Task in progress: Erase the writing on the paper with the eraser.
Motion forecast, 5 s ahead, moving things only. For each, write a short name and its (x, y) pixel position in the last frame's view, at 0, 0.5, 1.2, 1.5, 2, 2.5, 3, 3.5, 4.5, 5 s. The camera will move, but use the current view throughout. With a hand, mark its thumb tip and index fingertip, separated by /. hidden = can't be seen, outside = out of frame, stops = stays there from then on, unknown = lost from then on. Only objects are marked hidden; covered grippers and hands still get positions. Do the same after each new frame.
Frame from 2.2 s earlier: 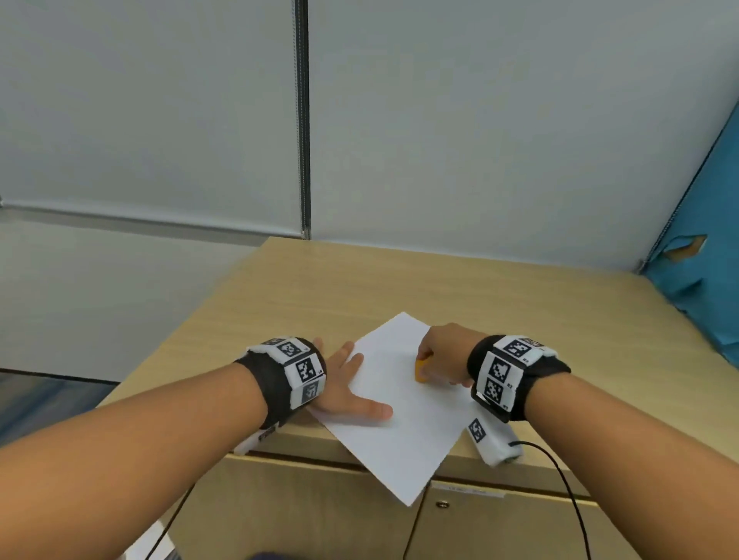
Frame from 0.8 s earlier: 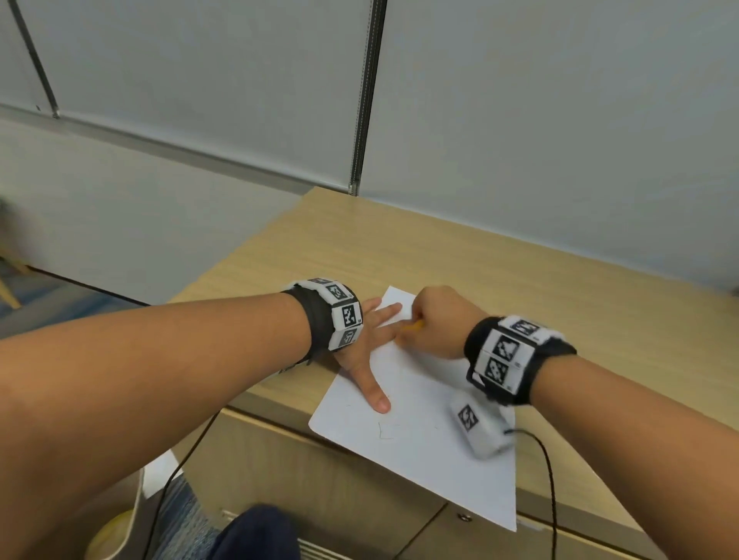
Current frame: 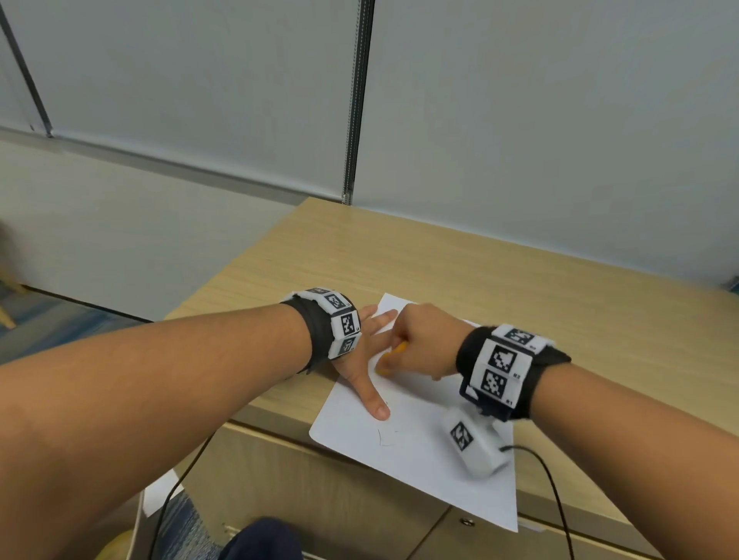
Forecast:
white sheet of paper: (424, 410) (423, 407) (437, 395) (442, 406) (434, 408) (432, 408) (432, 406) (431, 407) (439, 400) (424, 398)
orange eraser: (398, 348) (423, 352) (456, 358) (447, 357) (393, 374) (401, 340) (392, 360) (390, 355) (459, 393) (461, 352)
left hand: (381, 414)/(401, 329) (381, 415)/(402, 323) (421, 416)/(387, 337) (402, 412)/(395, 330) (376, 420)/(410, 341) (380, 423)/(409, 328) (380, 423)/(405, 336) (378, 421)/(404, 334) (396, 428)/(405, 321) (385, 425)/(374, 349)
right hand: (388, 360)/(410, 362) (414, 330)/(439, 332) (450, 362)/(466, 363) (440, 362)/(446, 350) (383, 385)/(395, 377) (389, 345)/(412, 348) (379, 368)/(403, 366) (380, 360)/(400, 355) (460, 385)/(489, 396) (458, 360)/(477, 359)

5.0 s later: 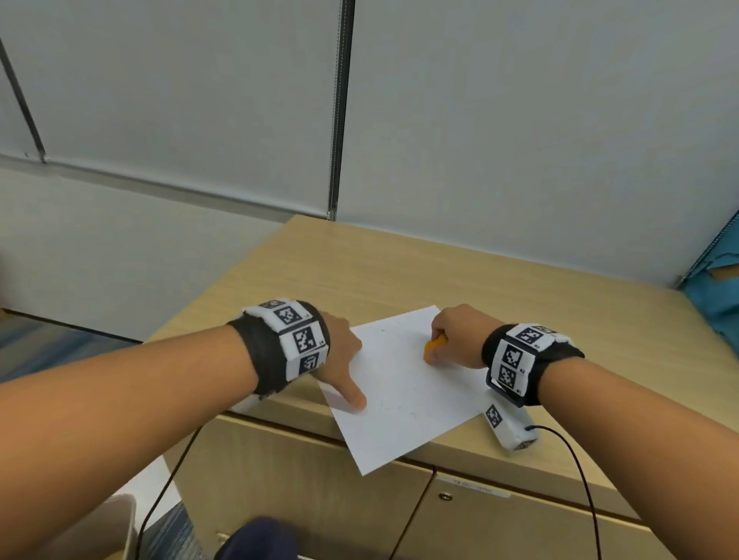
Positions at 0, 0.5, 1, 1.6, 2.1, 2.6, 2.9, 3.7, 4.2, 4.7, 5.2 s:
orange eraser: (434, 344) (389, 354) (379, 362) (379, 364) (385, 338) (389, 350) (385, 358) (404, 332) (389, 354) (392, 354) (415, 328)
left hand: (368, 405)/(358, 344) (368, 412)/(392, 331) (368, 413)/(389, 337) (368, 413)/(388, 334) (368, 412)/(389, 332) stops
right hand: (432, 351)/(449, 351) (377, 363)/(394, 359) (369, 373)/(388, 366) (369, 371)/(391, 366) (374, 343)/(396, 341) (374, 357)/(395, 356) (372, 370)/(393, 364) (390, 340)/(410, 336) (378, 362)/(401, 357) (382, 362)/(404, 360) (402, 339)/(424, 340)

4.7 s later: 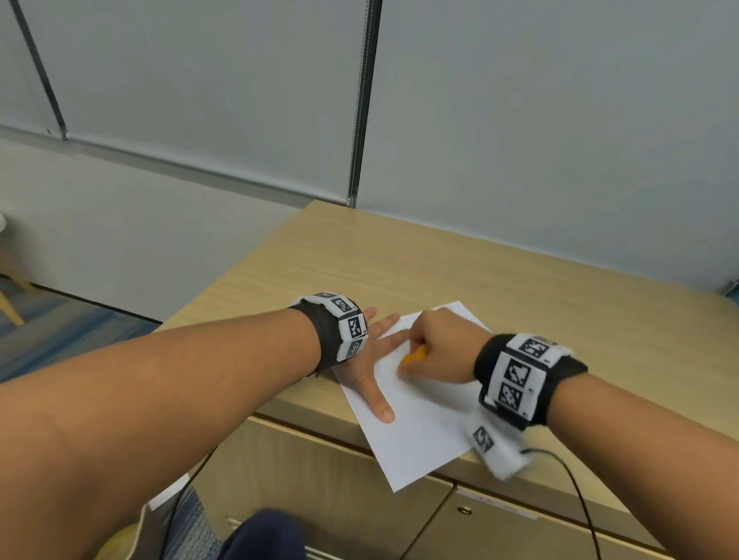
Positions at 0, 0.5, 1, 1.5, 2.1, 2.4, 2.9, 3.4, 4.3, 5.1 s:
orange eraser: (413, 356) (440, 328) (442, 335) (443, 341) (416, 343) (414, 338) (434, 334) (416, 359) (414, 363) (429, 347)
left hand: (388, 419)/(409, 328) (393, 418)/(408, 326) (403, 419)/(404, 326) (405, 396)/(419, 314) (398, 405)/(420, 328) (399, 404)/(415, 331) (400, 403)/(422, 321) stops
right hand: (403, 364)/(427, 363) (425, 340)/(448, 342) (451, 356)/(473, 356) (435, 347)/(440, 342) (410, 347)/(424, 348) (408, 343)/(421, 344) (420, 337)/(443, 340) (406, 372)/(427, 371) (405, 373)/(425, 372) (417, 355)/(439, 357)

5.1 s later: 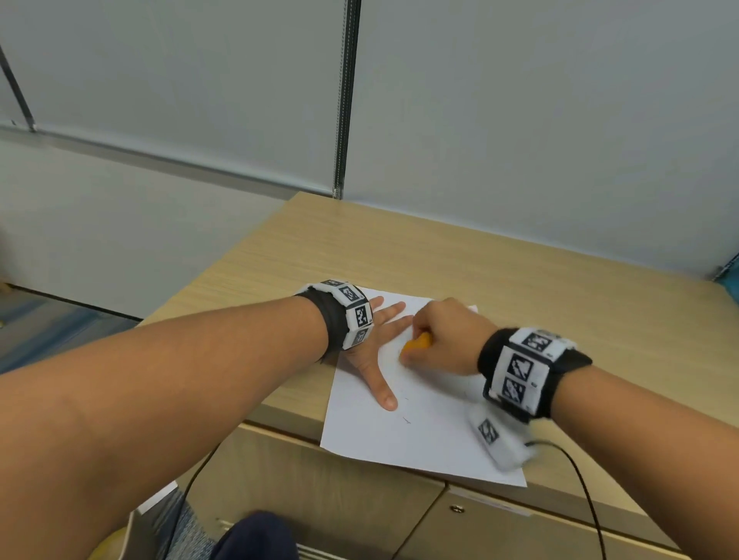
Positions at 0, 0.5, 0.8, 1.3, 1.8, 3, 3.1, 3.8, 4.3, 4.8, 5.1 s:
orange eraser: (418, 343) (436, 329) (434, 332) (415, 367) (416, 351) (423, 354) (420, 366) (430, 357) (429, 362) (435, 339) (443, 335)
left hand: (392, 406)/(411, 315) (392, 403)/(410, 312) (393, 405)/(411, 313) (394, 406)/(411, 313) (393, 407)/(412, 313) (388, 404)/(410, 311) (391, 406)/(410, 312) (393, 407)/(410, 313) (391, 407)/(415, 312) (407, 416)/(434, 327) (407, 415)/(437, 323)
right hand: (406, 352)/(428, 354) (419, 337)/(442, 338) (419, 339)/(443, 342) (402, 380)/(426, 375) (405, 359)/(424, 358) (408, 368)/(428, 360) (407, 379)/(426, 371) (420, 372)/(437, 363) (417, 374)/(437, 368) (419, 349)/(439, 350) (427, 345)/(452, 344)

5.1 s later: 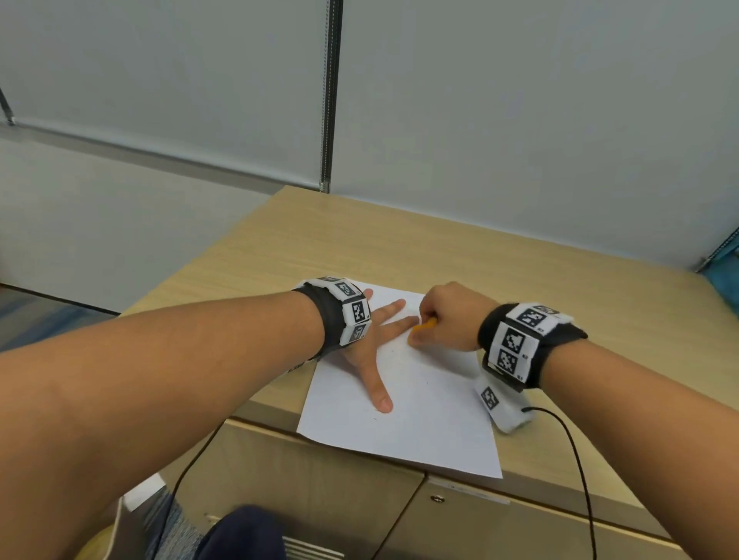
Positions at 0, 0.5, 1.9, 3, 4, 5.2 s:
white sheet of paper: (400, 374) (399, 376) (399, 374) (399, 373) (396, 370) (381, 376)
orange eraser: (424, 327) (406, 370) (425, 343) (423, 368) (446, 359) (426, 360)
left hand: (386, 407)/(419, 315) (385, 411)/(417, 323) (384, 409)/(416, 315) (386, 409)/(416, 314) (375, 407)/(416, 315) (403, 403)/(434, 321)
right hand: (408, 337)/(432, 336) (395, 388)/(415, 380) (412, 354)/(437, 352) (411, 377)/(437, 373) (434, 367)/(459, 367) (414, 371)/(439, 369)

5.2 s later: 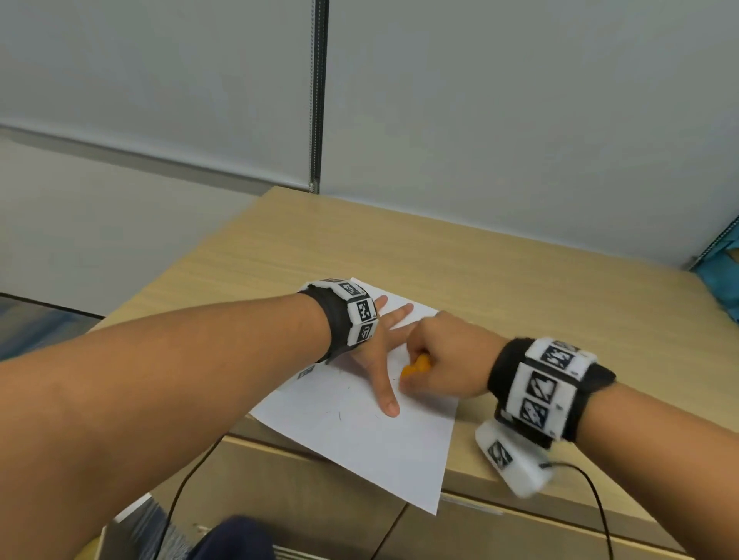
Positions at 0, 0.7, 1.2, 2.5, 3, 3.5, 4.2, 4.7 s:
white sheet of paper: (369, 384) (368, 385) (367, 384) (369, 387) (370, 386) (371, 384) (354, 406) (354, 409)
orange eraser: (416, 367) (425, 343) (412, 350) (408, 343) (408, 346) (436, 322) (430, 358) (387, 384)
right hand: (403, 379)/(429, 376) (411, 355)/(432, 352) (399, 363)/(418, 362) (393, 359)/(409, 358) (392, 359)/(411, 360) (416, 332)/(442, 336) (414, 363)/(441, 367) (377, 386)/(409, 393)

